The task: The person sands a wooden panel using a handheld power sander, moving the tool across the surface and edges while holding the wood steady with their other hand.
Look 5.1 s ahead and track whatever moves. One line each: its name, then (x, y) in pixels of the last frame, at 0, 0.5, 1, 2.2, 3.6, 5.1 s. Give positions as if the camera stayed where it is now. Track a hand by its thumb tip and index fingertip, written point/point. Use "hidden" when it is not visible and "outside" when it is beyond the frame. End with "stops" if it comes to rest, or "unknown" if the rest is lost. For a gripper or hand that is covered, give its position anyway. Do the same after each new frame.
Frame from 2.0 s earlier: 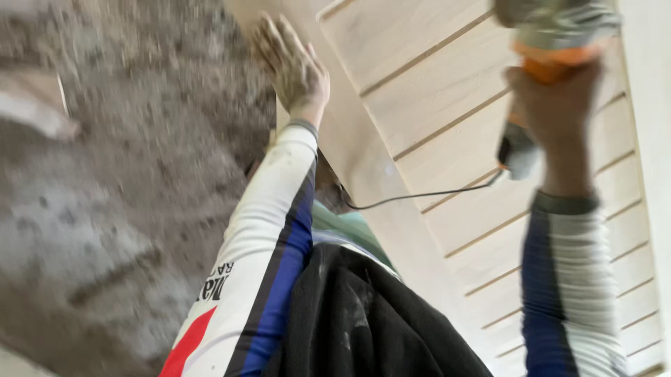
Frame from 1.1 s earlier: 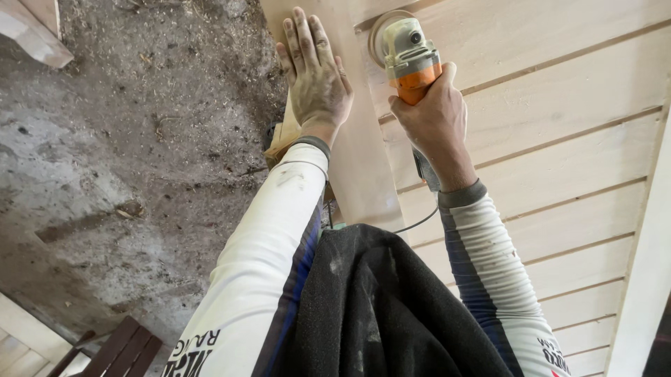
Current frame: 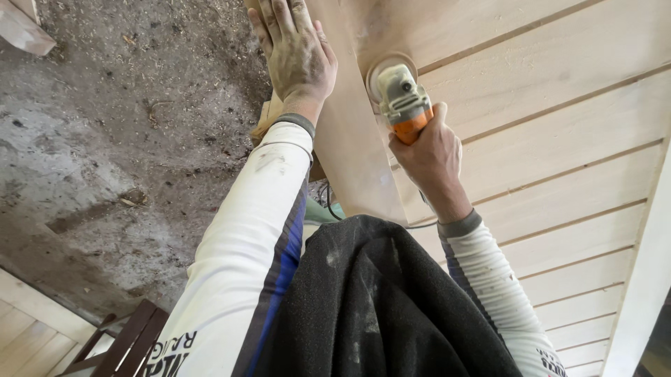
orange and grey corded power sander: (411, 125) (399, 65) (411, 109) (420, 65) (404, 59) outside
right hand: (393, 132)/(426, 118) (383, 82)/(415, 59) (395, 119)/(424, 100) (403, 81)/(435, 55) (388, 78)/(416, 54) (529, 19)/outside

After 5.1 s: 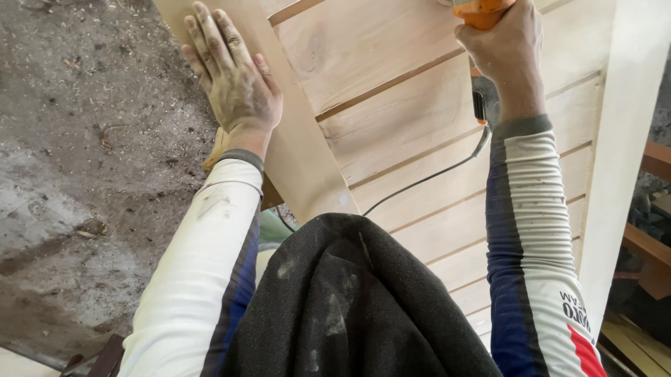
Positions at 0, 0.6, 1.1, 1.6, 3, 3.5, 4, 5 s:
orange and grey corded power sander: (484, 10) (537, 39) (552, 39) (566, 38) (568, 48) (564, 54) (561, 60) (552, 45)
left hand: (256, 53)/(212, 8) (262, 58)/(221, 14) (263, 58)/(223, 15) (267, 60)/(226, 17) (279, 52)/(239, 12) stops
right hand: (464, 31)/(498, 3) (532, 1)/(540, 3) unknown

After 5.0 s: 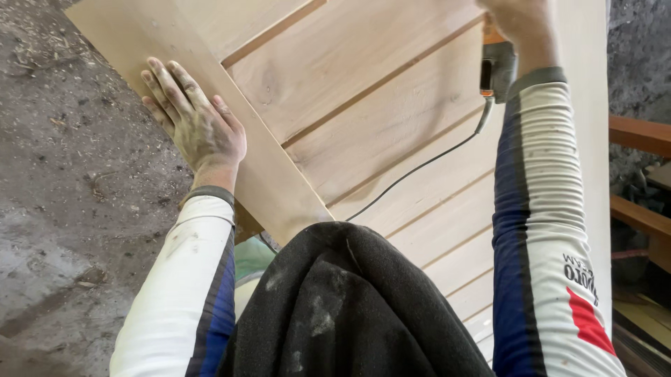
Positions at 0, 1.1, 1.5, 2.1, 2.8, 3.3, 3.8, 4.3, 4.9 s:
orange and grey corded power sander: (495, 37) (320, 90) (383, 41) outside (341, 100) (439, 30) outside (357, 85) (397, 91)
left hand: (215, 94)/(168, 62) (195, 96)/(152, 60) (199, 101)/(154, 64) (199, 96)/(154, 58) (196, 87)/(151, 47) (200, 91)/(154, 52) (200, 88)/(155, 50) stops
right hand: outside/(495, 2) (323, 114)/(332, 80) (373, 69)/(387, 29) (503, 11)/outside (342, 119)/(348, 83) (422, 54)/(440, 15) (490, 16)/(511, 2) (345, 107)/(355, 76) (382, 109)/(396, 78)

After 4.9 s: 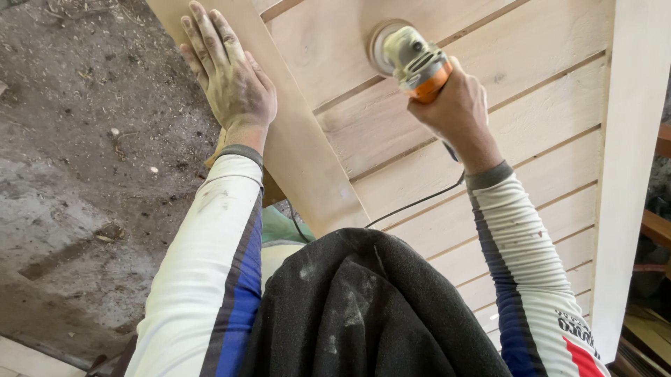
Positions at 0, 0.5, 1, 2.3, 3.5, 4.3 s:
orange and grey corded power sander: (432, 82) (509, 47) (540, 24) outside (519, 11) (407, 37)
left hand: (245, 49)/(209, 7) (246, 51)/(209, 8) (247, 54)/(210, 11) (250, 54)/(214, 11) (256, 51)/(222, 10) (261, 49)/(224, 6)
right hand: (415, 97)/(433, 68) (487, 65)/(508, 39) (521, 27)/(542, 13) (504, 10)/outside (497, 26)/outside (392, 59)/(412, 28)

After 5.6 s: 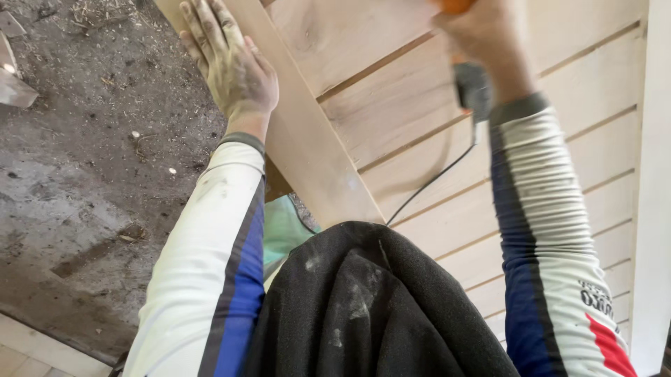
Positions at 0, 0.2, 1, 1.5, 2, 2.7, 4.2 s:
orange and grey corded power sander: (408, 74) (409, 81) (375, 80) (424, 59) (377, 76) (369, 44) (363, 37)
left hand: (245, 39)/outside (260, 33)/outside (374, 82)/(375, 90) (426, 54)/(418, 67) (377, 69)/(383, 86) (364, 38)/(368, 62) (354, 18)/(361, 39)

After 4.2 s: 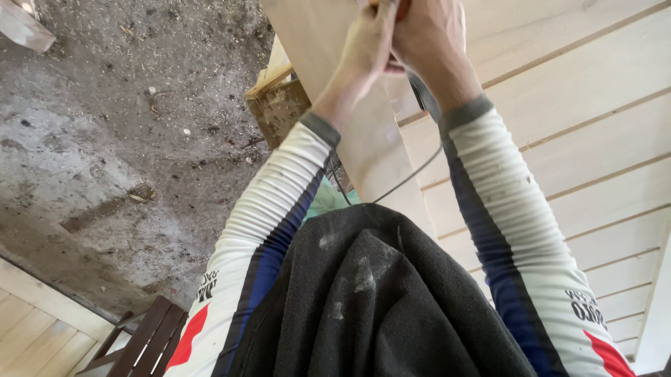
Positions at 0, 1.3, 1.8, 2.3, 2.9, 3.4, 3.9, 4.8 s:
orange and grey corded power sander: (401, 10) (415, 104) (441, 122) (453, 132) (517, 111) (600, 75) (624, 122) (460, 124)
left hand: outside/(397, 13) (415, 107)/(420, 106) (439, 127)/(440, 122) (451, 139)/(449, 130) (531, 109)/(517, 106) (623, 77)/(594, 92) (655, 66)/(622, 91) (457, 135)/(457, 117)
right hand: (385, 8)/(402, 15) (403, 110)/(433, 97) (423, 127)/(451, 119) (436, 138)/(465, 128) (494, 116)/(526, 102) (593, 79)/(611, 70) unknown

